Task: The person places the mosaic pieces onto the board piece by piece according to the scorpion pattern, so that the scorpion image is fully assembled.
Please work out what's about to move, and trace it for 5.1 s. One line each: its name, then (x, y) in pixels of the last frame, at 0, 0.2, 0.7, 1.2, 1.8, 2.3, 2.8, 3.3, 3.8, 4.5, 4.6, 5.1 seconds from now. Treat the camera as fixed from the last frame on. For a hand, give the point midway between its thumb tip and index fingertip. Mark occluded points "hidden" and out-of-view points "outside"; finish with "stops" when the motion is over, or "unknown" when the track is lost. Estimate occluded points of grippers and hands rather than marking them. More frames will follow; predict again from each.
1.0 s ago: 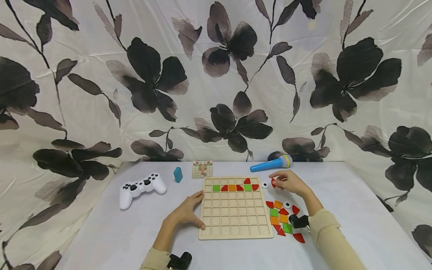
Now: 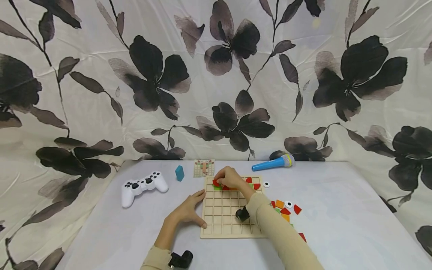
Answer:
right hand: (210, 179) (206, 181) (203, 186) (205, 187) (224, 180) (266, 186) (277, 196) (276, 202) (279, 204) (282, 205) (282, 204) (289, 207)

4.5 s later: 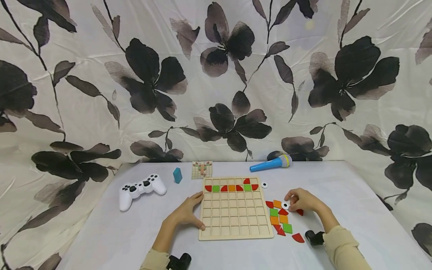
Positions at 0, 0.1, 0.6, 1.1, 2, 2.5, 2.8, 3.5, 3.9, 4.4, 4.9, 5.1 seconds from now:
red quarter-circle mosaic piece: (300, 212) (300, 212) (298, 206) (301, 212) (296, 198) (264, 181) (247, 178) (224, 176) (218, 175) (216, 179) stops
right hand: (280, 205) (280, 204) (287, 207) (283, 205) (287, 200) (257, 178) (240, 176) (218, 172) (210, 174) (208, 178) stops

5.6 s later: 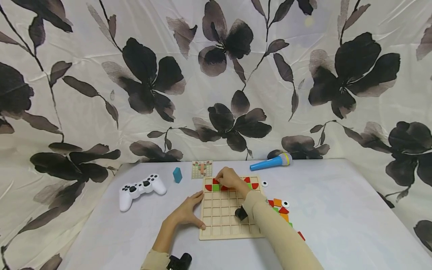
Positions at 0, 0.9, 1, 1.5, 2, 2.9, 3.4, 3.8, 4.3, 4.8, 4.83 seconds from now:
right hand: (211, 180) (257, 189) (261, 191) (266, 204) (267, 210) (267, 210) (269, 205) (273, 201) (262, 183) (258, 182) (257, 181)

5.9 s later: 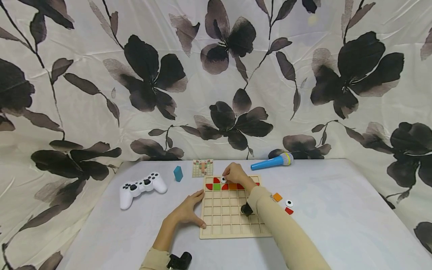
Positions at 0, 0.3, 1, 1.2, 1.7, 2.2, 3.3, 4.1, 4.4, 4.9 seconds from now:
round white eye piece: (289, 203) (289, 203) (289, 203) (289, 203) (289, 203) (290, 204) (287, 193) (247, 174) (241, 175) (238, 178)
right hand: (218, 176) (216, 178) (217, 179) (219, 176) (257, 182) (280, 200) (278, 191) (242, 171) (236, 172) (232, 176)

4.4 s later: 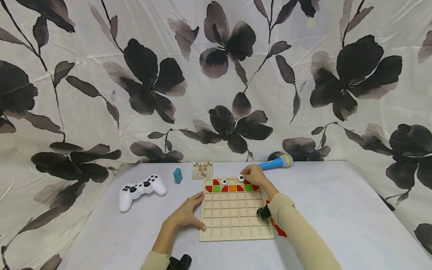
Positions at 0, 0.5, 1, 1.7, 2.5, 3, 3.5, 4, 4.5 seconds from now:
right hand: (236, 175) (232, 179) (230, 181) (239, 177) (277, 200) (269, 201) stops

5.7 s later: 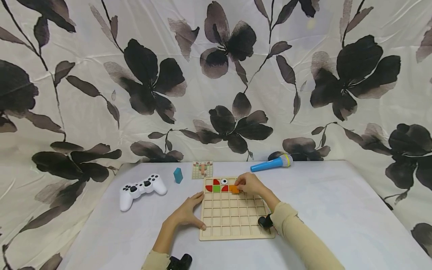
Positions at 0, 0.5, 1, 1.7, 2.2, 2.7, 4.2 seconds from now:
green square mosaic piece: (275, 212) (275, 212) (275, 212) (275, 212) (274, 212) (273, 210) (242, 190)
right hand: (229, 186) (226, 192) (242, 190) (274, 210) (267, 212) (267, 207) (236, 186)

